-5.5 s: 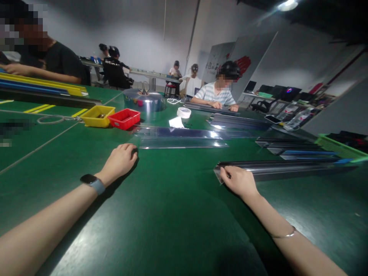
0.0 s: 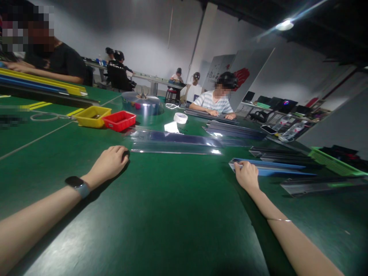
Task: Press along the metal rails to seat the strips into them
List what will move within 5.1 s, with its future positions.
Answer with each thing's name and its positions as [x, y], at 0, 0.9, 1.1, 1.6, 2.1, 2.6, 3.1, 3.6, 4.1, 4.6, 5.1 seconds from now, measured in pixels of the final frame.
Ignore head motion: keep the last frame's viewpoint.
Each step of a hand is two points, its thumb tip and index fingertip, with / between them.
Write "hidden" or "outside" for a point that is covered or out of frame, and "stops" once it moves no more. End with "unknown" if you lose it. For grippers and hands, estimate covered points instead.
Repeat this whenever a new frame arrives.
blue metal rail: [270, 168] [201, 186] [201, 183] [201, 182] [197, 178] [196, 175] [194, 172] [191, 171] [190, 175] [194, 171] [193, 170]
clear plastic strip: [176, 148] [176, 148] [176, 148] [176, 148] [177, 148] [175, 149] [175, 148] [185, 155] [193, 166] stops
left hand: [129, 156]/[129, 150] [129, 156]/[131, 149] [129, 156]/[132, 148] [133, 157]/[137, 150] [130, 155]/[132, 155] [127, 152]/[128, 149] [128, 150]/[130, 148] [131, 159]/[138, 152] [133, 178]/[143, 172] [140, 175]/[144, 166] [138, 172]/[144, 166]
right hand: [235, 165]/[240, 165] [190, 198]/[192, 191] [191, 194]/[192, 187] [193, 191]/[196, 181] [197, 187]/[196, 178] [200, 184]/[198, 176] [197, 180]/[196, 174] [196, 177]/[194, 170] [189, 172]/[180, 159] [198, 169]/[193, 165] [197, 172]/[194, 169]

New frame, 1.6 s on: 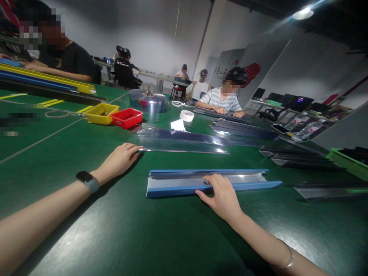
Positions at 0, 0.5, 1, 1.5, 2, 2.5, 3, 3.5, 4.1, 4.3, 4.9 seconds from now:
blue metal rail: [210, 182] [205, 177] [204, 174] [201, 172] [199, 170] [199, 175] [202, 170] stops
clear plastic strip: [184, 146] [183, 146] [182, 147] [182, 146] [192, 153] [200, 165] stops
left hand: [139, 155]/[144, 148] [137, 152]/[139, 152] [134, 149]/[135, 147] [135, 147]/[137, 145] [138, 156]/[145, 149] [140, 175]/[150, 170] [147, 172]/[151, 164] [145, 170]/[151, 164] [145, 170]/[152, 164] [146, 170]/[152, 165] [147, 174]/[152, 166]
right hand: [200, 191]/[204, 181] [205, 187]/[204, 177] [207, 184]/[206, 175] [204, 180]/[204, 174] [203, 177]/[202, 169] [196, 171]/[187, 157] [205, 168]/[200, 164] [205, 171]/[202, 168] [207, 173]/[202, 170] stops

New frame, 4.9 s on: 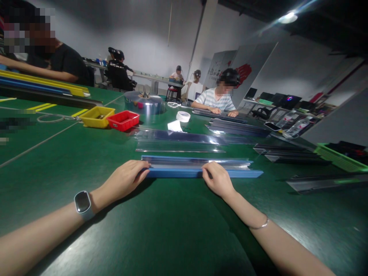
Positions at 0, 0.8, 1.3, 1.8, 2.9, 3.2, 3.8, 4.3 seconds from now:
right hand: [205, 171]/[202, 171] [204, 171]/[202, 174] [204, 170]/[202, 172] [203, 168]/[202, 170] [201, 165]/[204, 173] stops

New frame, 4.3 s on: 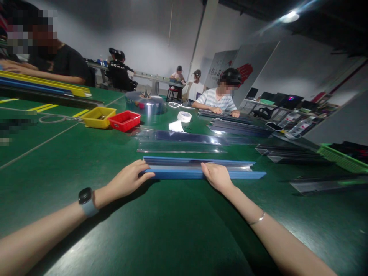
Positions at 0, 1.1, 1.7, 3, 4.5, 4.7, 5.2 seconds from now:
blue metal rail: [201, 169] [201, 169] [209, 168] stops
clear plastic strip: [200, 167] [200, 167] [208, 166] stops
left hand: [153, 175]/[152, 175] [154, 175]/[153, 174] [167, 177]/[164, 172] [166, 175]/[163, 171] [164, 173]/[157, 171] stops
right hand: [203, 165]/[208, 173] [197, 167]/[201, 174] [168, 165]/[171, 170] stops

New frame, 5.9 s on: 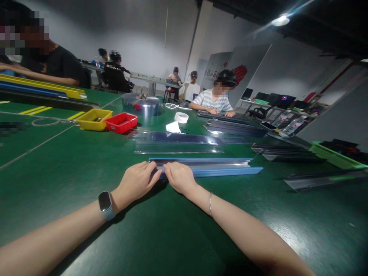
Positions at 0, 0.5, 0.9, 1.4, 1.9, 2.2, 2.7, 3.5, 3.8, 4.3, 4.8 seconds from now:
blue metal rail: [204, 168] [203, 168] [203, 167] [203, 168] [202, 168] [200, 169] [197, 167] stops
clear plastic strip: [203, 166] [202, 166] [202, 165] [203, 166] [202, 165] [199, 167] [197, 165] stops
left hand: [160, 173]/[156, 171] [160, 174]/[157, 172] [159, 171]/[157, 171] [159, 172]/[157, 172] [159, 172]/[157, 173] [153, 171]/[150, 174] [159, 167]/[154, 171] stops

